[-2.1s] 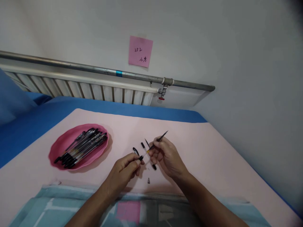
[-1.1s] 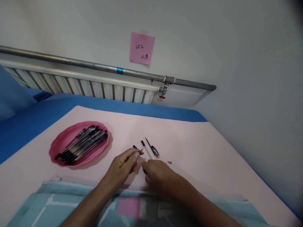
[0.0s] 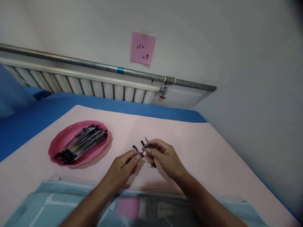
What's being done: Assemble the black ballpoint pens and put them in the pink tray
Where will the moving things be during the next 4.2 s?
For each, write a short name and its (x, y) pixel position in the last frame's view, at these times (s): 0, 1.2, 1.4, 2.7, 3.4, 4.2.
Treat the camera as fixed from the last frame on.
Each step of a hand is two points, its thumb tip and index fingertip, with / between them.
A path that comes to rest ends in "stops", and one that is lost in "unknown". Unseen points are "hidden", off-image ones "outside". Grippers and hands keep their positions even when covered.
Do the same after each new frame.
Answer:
clear pen barrel with black grip: (139, 156) (139, 160) (138, 162) (136, 166) (136, 163) (135, 163)
small silver pen tip cone: (144, 150) (144, 158) (143, 159) (143, 164) (141, 161) (140, 160)
left hand: (140, 155)/(142, 161) (143, 161)/(142, 169) (144, 163)/(143, 171) (143, 167)/(141, 174) (139, 163)/(138, 170) (139, 164)/(137, 169)
right hand: (146, 150)/(144, 147) (144, 160)/(145, 159) (145, 160)/(144, 160) (145, 163)/(144, 165) (143, 159)/(146, 168) (141, 159)/(144, 165)

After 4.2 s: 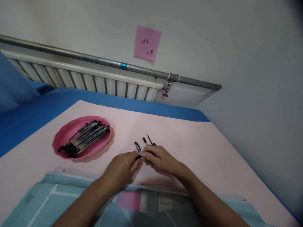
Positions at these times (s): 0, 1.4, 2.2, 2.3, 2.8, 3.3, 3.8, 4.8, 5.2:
clear pen barrel with black grip: (137, 158) (129, 152) (133, 154) (133, 156) (137, 156) (138, 158) (134, 152) (90, 129) hidden
clear pen barrel with black grip: (146, 143) (146, 143) (146, 143) (146, 143) (146, 143) (146, 143) (146, 143) (146, 143) (152, 147)
small silver pen tip cone: (143, 156) (135, 148) hidden hidden hidden hidden hidden hidden hidden
clear pen cap with black clip: (138, 147) (139, 153) (142, 148) (139, 151) (139, 155) (138, 153) (136, 150) hidden hidden
left hand: (141, 160)/(139, 164) (131, 153)/(129, 157) (134, 155)/(133, 159) (135, 156)/(134, 159) (138, 158)/(135, 162) (140, 160)/(138, 163) (134, 155)/(132, 156) (93, 130)/(94, 127) (131, 149)/(135, 146)
right hand: (143, 155)/(146, 161) (144, 157)/(141, 156) (142, 148)/(140, 145) (139, 151)/(137, 150) (139, 153)/(140, 160) (140, 153)/(142, 162) (137, 152)/(134, 147) (158, 143)/(157, 146) (155, 152)/(156, 156)

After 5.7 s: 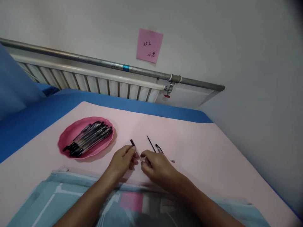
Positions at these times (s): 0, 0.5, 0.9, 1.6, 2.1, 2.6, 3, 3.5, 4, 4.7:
clear pen barrel with black grip: (138, 153) (131, 159) (132, 161) (136, 153) (137, 155) (141, 161) (138, 156) (140, 155) stops
black ink refill: (152, 146) (151, 145) (148, 147) (160, 136) (160, 139) (159, 143) (165, 138) (164, 139) (163, 139) (150, 147)
left hand: (136, 146)/(138, 152) (137, 145)/(136, 151) (138, 149)/(140, 151) (142, 152)/(147, 153) (144, 154)/(146, 160) (147, 161)/(149, 168) (144, 157)/(148, 159) (145, 157)/(150, 158) (144, 156)/(149, 156) (144, 153)/(146, 160)
right hand: (145, 163)/(142, 163) (152, 147)/(151, 146) (152, 150)/(147, 144) (163, 133)/(164, 134) (165, 137)/(164, 134) (160, 137)/(161, 136) (168, 134)/(169, 134) (167, 136)/(168, 135) (166, 137)/(166, 136) (159, 140)/(158, 136)

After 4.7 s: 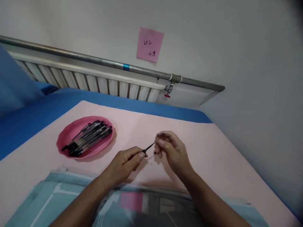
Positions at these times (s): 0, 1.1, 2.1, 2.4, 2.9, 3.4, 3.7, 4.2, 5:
clear pen barrel with black grip: (139, 154) (138, 156) (139, 155) (138, 156) (137, 157) (137, 158) (137, 158) (135, 158) (137, 161)
black ink refill: (150, 147) (147, 152) (146, 152) hidden hidden hidden hidden hidden hidden
small silver pen tip cone: hidden hidden (147, 151) (145, 154) (143, 155) (143, 156) (142, 156) (142, 155) (142, 159)
left hand: (144, 153)/(146, 160) (144, 155)/(148, 158) (144, 155)/(146, 161) (142, 157)/(144, 160) (141, 158)/(141, 162) (142, 158)/(144, 165) (142, 158)/(142, 167) (141, 159)/(139, 164) (142, 163)/(140, 165)
right hand: (159, 140)/(158, 136) (171, 156)/(168, 158) (149, 150)/(149, 150) (146, 153)/(148, 152) (143, 154)/(145, 153) (144, 155)/(144, 155) (143, 155)/(144, 155) (143, 156)/(141, 155) (142, 157)/(144, 163)

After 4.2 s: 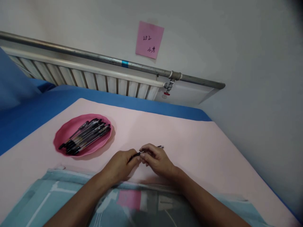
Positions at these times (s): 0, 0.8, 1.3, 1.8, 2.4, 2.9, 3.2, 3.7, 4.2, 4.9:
right hand: (142, 154)/(140, 153) (141, 155)/(143, 161) (141, 158)/(141, 158) (141, 157)/(141, 161) (141, 158)/(141, 159) (142, 156)/(145, 164) (141, 158)/(142, 159) (142, 155)/(144, 163) stops

